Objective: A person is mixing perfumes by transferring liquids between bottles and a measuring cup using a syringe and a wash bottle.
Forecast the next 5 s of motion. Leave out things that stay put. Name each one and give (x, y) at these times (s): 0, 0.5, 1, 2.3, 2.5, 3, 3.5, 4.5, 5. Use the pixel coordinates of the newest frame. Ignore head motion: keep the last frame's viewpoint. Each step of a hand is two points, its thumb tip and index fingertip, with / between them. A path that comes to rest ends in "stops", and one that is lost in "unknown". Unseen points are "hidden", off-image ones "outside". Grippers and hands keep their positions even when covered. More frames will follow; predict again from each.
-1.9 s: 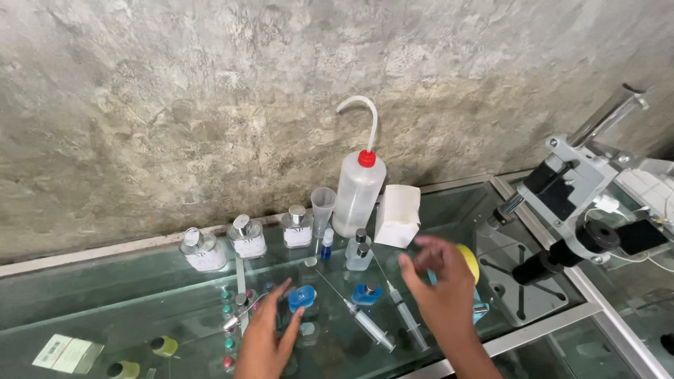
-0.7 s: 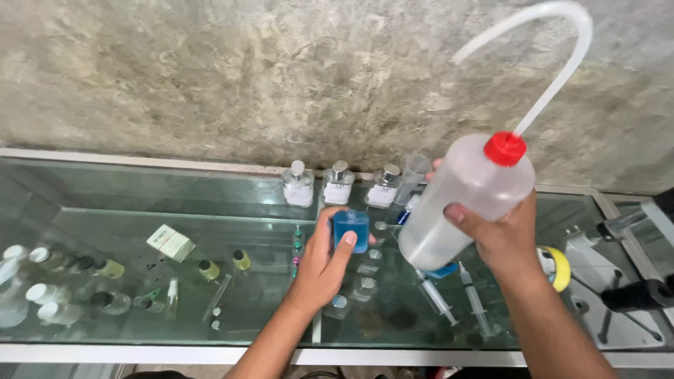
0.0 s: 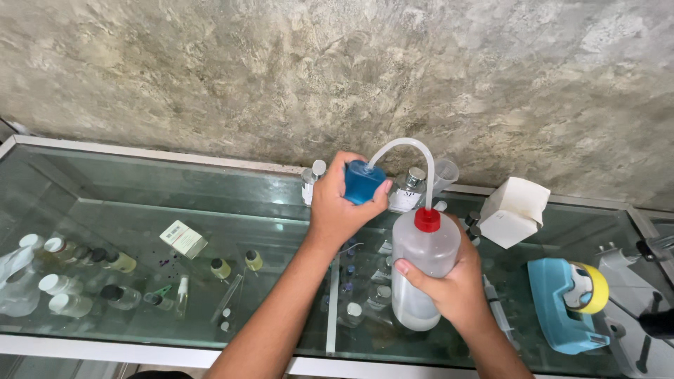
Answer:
plastic wash bottle with red cap: (423, 266) (420, 264) (421, 265) (433, 274) (435, 281) (434, 281) (432, 283) (454, 275) (577, 145)
small blue perfume bottle: (362, 182) (359, 178) (363, 179) (357, 187) (353, 200) (350, 212) (348, 210) (355, 212) (411, 271)
left hand: (389, 186)/(365, 170) (386, 183)/(361, 166) (389, 183)/(362, 165) (383, 190)/(360, 176) (378, 207)/(357, 190) (374, 218)/(352, 200) (374, 218)/(351, 199) (378, 220)/(359, 201) (415, 284)/(418, 269)
right hand: (400, 263)/(424, 221) (397, 260)/(418, 221) (396, 260)/(420, 221) (407, 273)/(429, 229) (409, 283)/(431, 237) (409, 286)/(430, 242) (408, 291)/(427, 244) (442, 284)/(463, 246) (598, 117)/(639, 105)

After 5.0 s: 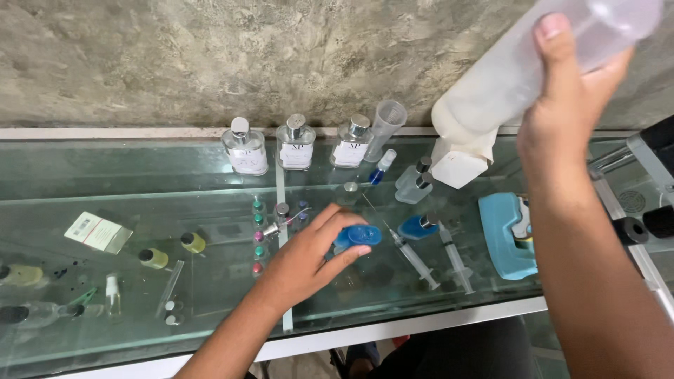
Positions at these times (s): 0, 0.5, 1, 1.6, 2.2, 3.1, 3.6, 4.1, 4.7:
plastic wash bottle with red cap: (532, 65) (445, 105) stops
small blue perfume bottle: (357, 238) (351, 249) (347, 250) (343, 256) (343, 256) (347, 249) (347, 250) (347, 250) (342, 248)
small silver spray pump with dip tube: (272, 230) (272, 230) (272, 230) (269, 232) (390, 223) (397, 227) (402, 231) (407, 226) (352, 237)
left hand: (364, 249)/(367, 230) (359, 261)/(355, 243) (358, 266)/(356, 240) (275, 240)/(266, 228) (334, 232)/(335, 216) (357, 264)/(356, 241) (357, 264)/(355, 242) (355, 264)/(354, 242) (357, 259)/(354, 234)
right hand: (555, 27)/(597, 9) (432, 87)/(468, 68) (419, 101)/(463, 73) (406, 210)/(425, 197) (375, 221)/(383, 213) (395, 229)/(384, 219) (398, 234)/(388, 217) (406, 231)/(417, 208) (355, 242)/(350, 221)

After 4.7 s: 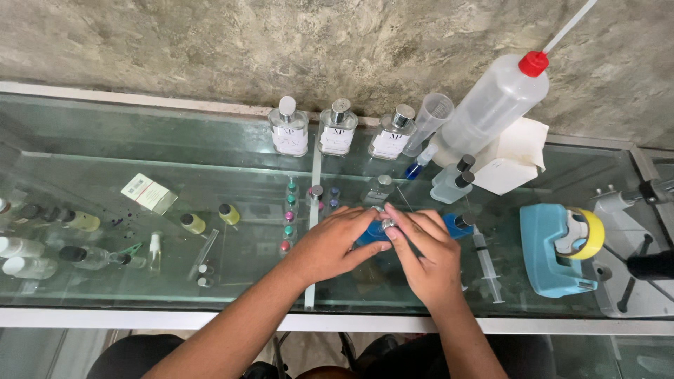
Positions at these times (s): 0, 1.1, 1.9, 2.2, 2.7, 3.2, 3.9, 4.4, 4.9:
small blue perfume bottle: (374, 234) (376, 224) (379, 234) (367, 229) (322, 219) (326, 216) (331, 222) (378, 218) (459, 197)
small silver spray pump with dip tube: (386, 223) (384, 208) (393, 218) (384, 211) (327, 208) (330, 203) hidden hidden hidden
small dark metallic bottle cap: (316, 193) (316, 193) (316, 193) (316, 193) (334, 186) (353, 178) (345, 209) (392, 208) (471, 186)
left hand: (388, 247)/(387, 222) (390, 240)/(387, 217) (388, 256)/(391, 247) (387, 243)/(365, 215) (346, 227)/(323, 211) (349, 228)/(327, 215) (353, 238)/(335, 217) (371, 254)/(368, 202) (370, 253)/(370, 221)
right hand: (388, 230)/(386, 208) (385, 216)/(379, 191) (398, 219)/(376, 220) (380, 214)/(367, 210) (336, 200)/(321, 188) (348, 185)/(353, 172) (343, 218)/(344, 213) (388, 226)/(398, 212) (467, 199)/(466, 175)

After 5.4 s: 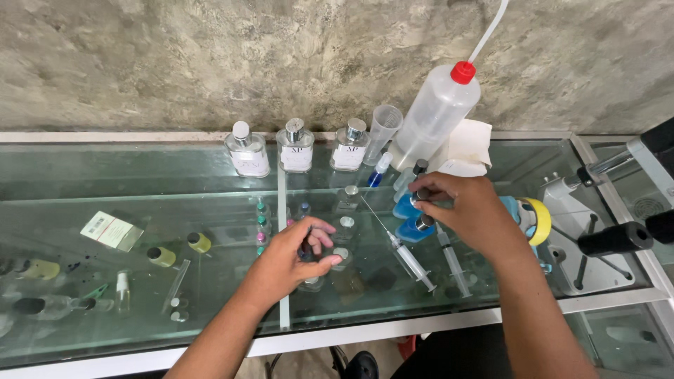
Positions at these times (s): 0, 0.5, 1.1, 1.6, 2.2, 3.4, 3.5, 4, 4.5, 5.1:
clear syringe with needle: (412, 262) (412, 262) (412, 262) (412, 262) (410, 254) (406, 274) (403, 283) (479, 267) (473, 262) (471, 263)
left hand: (336, 261)/(331, 233) (338, 263)/(332, 238) (336, 256)/(330, 234) (339, 263)/(330, 238) (340, 268)/(331, 241) (349, 284)/(337, 258) stops
right hand: (420, 209)/(411, 190) (418, 200)/(412, 188) (429, 196)/(422, 192) (420, 241)/(429, 222) (406, 272)/(420, 257) (401, 281)/(411, 269) (401, 290)/(408, 278) (480, 272)/(495, 262) (476, 262)/(481, 255) (463, 277)/(478, 279)

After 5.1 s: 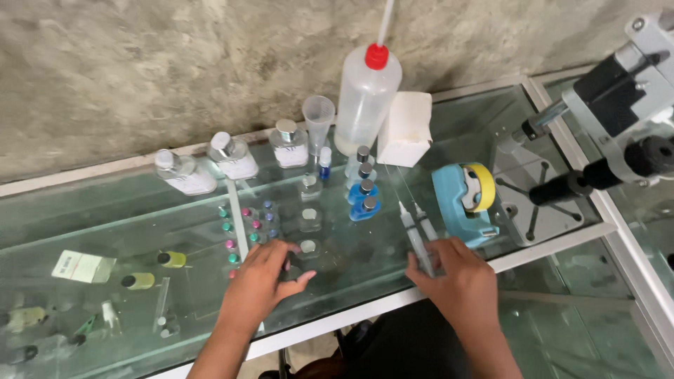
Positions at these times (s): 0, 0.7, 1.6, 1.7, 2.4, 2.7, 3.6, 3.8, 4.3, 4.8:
clear syringe with needle: (416, 242) (268, 184) (276, 195) (260, 189) (281, 200) (267, 203) (259, 211) (263, 217) (297, 240) (326, 252)
left hand: (311, 279)/(296, 255) (249, 159)/(276, 177) (261, 179)/(282, 196) (238, 178)/(271, 192) (255, 189)/(285, 200) (250, 194)/(281, 205) (236, 199)/(265, 208) (243, 206)/(272, 217) (276, 224)/(297, 217) (184, 204)/(192, 225)
right hand: (415, 255)/(428, 255) (296, 225)/(282, 225) (313, 221)/(305, 241) (312, 227)/(305, 246) (308, 217)/(306, 226) (306, 227)/(311, 241) (317, 236)/(318, 246) (314, 240)/(324, 254) (335, 255)/(328, 265) (331, 255)/(329, 248)

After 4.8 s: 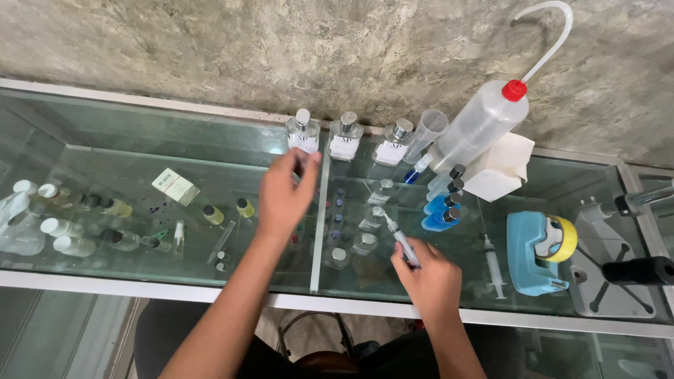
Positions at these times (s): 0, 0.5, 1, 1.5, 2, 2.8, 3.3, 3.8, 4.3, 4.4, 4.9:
clear syringe with needle: (403, 243) (400, 232) (407, 227) (407, 227) (407, 227) (407, 227) (407, 227) (407, 227) (393, 216) (382, 217) (413, 233)
clear perfume bottle with white label: (302, 135) (303, 143) (344, 194) (347, 193) (347, 194) stops
large chrome sprayer with dip tube: (302, 118) (303, 125) (348, 183) (350, 181) (351, 181) (348, 180) (292, 147) (266, 135) (289, 147) (291, 151) (299, 160)
left hand: (316, 156)/(310, 176) (310, 149)/(298, 132) (346, 211)/(342, 176) (354, 199)/(361, 173) (367, 186)/(367, 177) (365, 185)/(357, 169) (284, 137)/(301, 141) (276, 140)/(269, 127) (300, 154)/(302, 145) (301, 157)/(305, 150) (305, 176)/(297, 148)
right hand: (402, 249)/(402, 243) (400, 245)/(410, 233) (342, 210)/(356, 170) (338, 207)/(350, 180) (342, 206)/(350, 182) (340, 208)/(348, 185) (334, 209)/(348, 185) (385, 210)/(391, 189) (397, 239)/(386, 221) (395, 242)/(382, 226) (395, 242)/(400, 212)

